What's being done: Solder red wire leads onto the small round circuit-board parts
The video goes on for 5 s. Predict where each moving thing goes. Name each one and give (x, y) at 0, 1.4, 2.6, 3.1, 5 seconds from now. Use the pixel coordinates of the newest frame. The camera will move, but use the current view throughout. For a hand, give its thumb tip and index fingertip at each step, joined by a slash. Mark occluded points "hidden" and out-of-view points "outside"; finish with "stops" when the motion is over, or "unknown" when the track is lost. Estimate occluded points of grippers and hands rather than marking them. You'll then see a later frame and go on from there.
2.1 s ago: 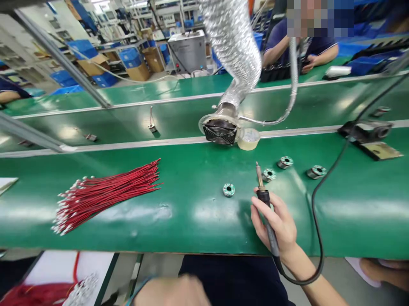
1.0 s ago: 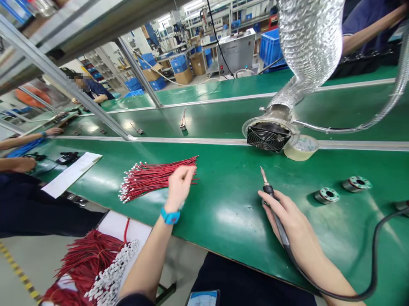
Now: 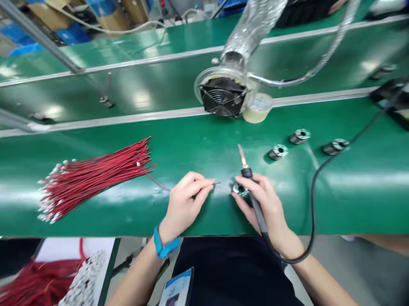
soldering iron: (253, 196) (335, 236) (330, 232) (337, 226) (332, 217)
red wire lead with white connector: (160, 184) (198, 203) (202, 200) (205, 199) (222, 197)
left hand: (210, 185)/(216, 183) (241, 188)/(241, 195) (241, 189)/(243, 193) (241, 189)/(242, 193) outside
right hand: (240, 194)/(236, 178) (296, 210)/(281, 209) (289, 207)/(276, 204) (304, 202)/(285, 198) (317, 199)/(295, 192)

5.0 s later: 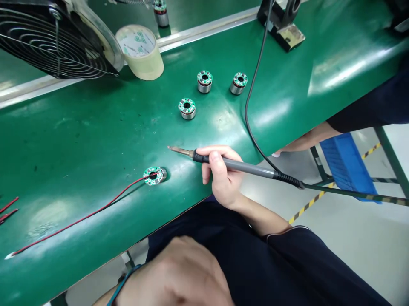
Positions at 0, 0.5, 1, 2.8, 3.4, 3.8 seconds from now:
soldering iron: (230, 164) (231, 164) (231, 164) hidden hidden (214, 170)
red wire lead with white connector: (86, 217) (86, 217) (86, 217) (65, 241) (57, 248) (57, 248)
left hand: (231, 288)/(243, 299) (222, 221)/(228, 229) (240, 226)/(235, 237) outside outside outside/(105, 300)

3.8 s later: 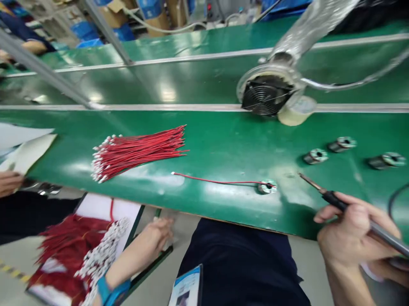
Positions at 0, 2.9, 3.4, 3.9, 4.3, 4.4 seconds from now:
soldering iron: (355, 216) (343, 188) (297, 191) (285, 186) (292, 189) (291, 190)
round circuit-board part: hidden (320, 173) (331, 179) stops
red wire lead with white connector: hidden hidden (173, 126) (175, 129) (219, 161) (221, 161)
left hand: (167, 234)/(173, 235) (171, 128)/(169, 132) (171, 124)/(168, 126) (197, 126)/(197, 130) (266, 183)/(274, 184) (269, 184)/(278, 185)
right hand: (356, 205)/(342, 195) (322, 186)/(318, 169) (273, 185)/(282, 168) (273, 179)/(272, 164) (271, 189)/(278, 171) (272, 189)/(278, 172)

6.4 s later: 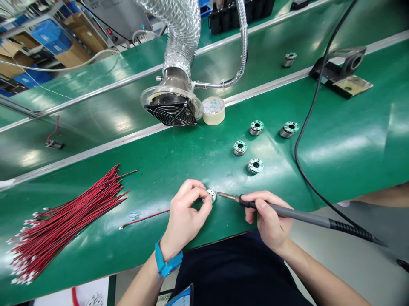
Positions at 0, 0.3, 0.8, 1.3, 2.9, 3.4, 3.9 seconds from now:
soldering iron: (281, 211) (278, 210) (284, 213) (270, 193) (247, 78) (259, 79) (242, 205)
round circuit-board part: (210, 196) (210, 196) (211, 196) (212, 197) hidden (87, 133) (87, 133)
round circuit-board part: (289, 59) (289, 59) (289, 59) (289, 59) (237, 78) (247, 75) (208, 206)
red wire lead with white connector: (157, 214) (155, 214) (158, 214) (158, 214) hidden (67, 128) (67, 128)
red wire lead with white connector: hidden hidden hidden hidden hidden (128, 175) (114, 199)
left hand: (209, 195)/(210, 203) (208, 193)/(210, 202) (208, 194)/(209, 202) (208, 194)/(209, 202) (119, 119)/(122, 120) (128, 175)/(126, 179) (164, 194)/(166, 198)
right hand: (257, 199)/(241, 199) (252, 199)/(238, 200) (258, 200)/(244, 200) (257, 182)/(254, 168) (229, 72)/(235, 67) (237, 78)/(243, 66) (231, 196)/(213, 184)

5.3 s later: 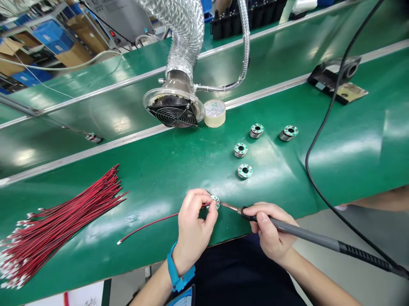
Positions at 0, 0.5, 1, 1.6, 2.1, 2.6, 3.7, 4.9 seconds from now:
soldering iron: (284, 227) (284, 228) (288, 218) (252, 185) (243, 176) (243, 179) (230, 209) (290, 233)
round circuit-board part: (245, 172) (245, 172) (245, 172) (241, 175) (238, 185) (235, 185) (211, 202) (213, 201)
round circuit-board part: (214, 202) (214, 201) (217, 201) (215, 196) (150, 163) (94, 133) stops
red wire lead with white connector: (160, 220) (163, 217) (165, 215) (163, 207) (111, 160) (72, 126) stops
red wire lead with white connector: hidden hidden hidden hidden hidden hidden (140, 231) (144, 256)
left hand: (212, 202)/(214, 206) (212, 201)/(214, 207) (212, 202)/(214, 208) (216, 205)/(216, 200) (122, 130)/(127, 136) (113, 148)/(115, 147) (210, 209)/(206, 212) (212, 199)/(211, 205)
right hand: (257, 213)/(244, 214) (255, 212)/(243, 213) (260, 199)/(250, 194) (244, 181)/(237, 163) (235, 192)/(232, 173) (235, 191)/(231, 172) (216, 210)/(204, 191) (258, 214)/(244, 217)

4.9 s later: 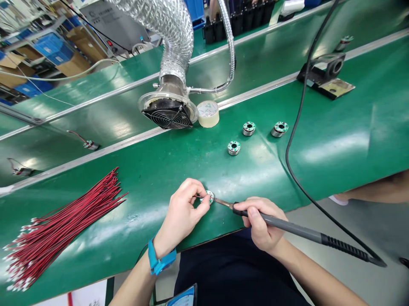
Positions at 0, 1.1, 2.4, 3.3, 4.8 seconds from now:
soldering iron: (278, 222) (277, 218) (228, 176) (224, 180) (274, 225)
round circuit-board part: (208, 197) (209, 196) (143, 183) (90, 138) (90, 138)
round circuit-board part: (234, 148) (234, 148) (222, 172) (218, 179) (208, 201)
red wire lead with white connector: (142, 251) (146, 246) (103, 250) (71, 131) (71, 131)
red wire lead with white connector: hidden hidden hidden (111, 175) (154, 211)
left hand: (207, 196)/(206, 201) (207, 194)/(206, 202) (154, 190)/(153, 183) (111, 173)/(106, 177) (203, 200)/(203, 207)
right hand: (249, 207)/(236, 210) (249, 203)/(235, 205) (222, 176)/(212, 162) (217, 182)/(208, 167) (248, 206)/(237, 209)

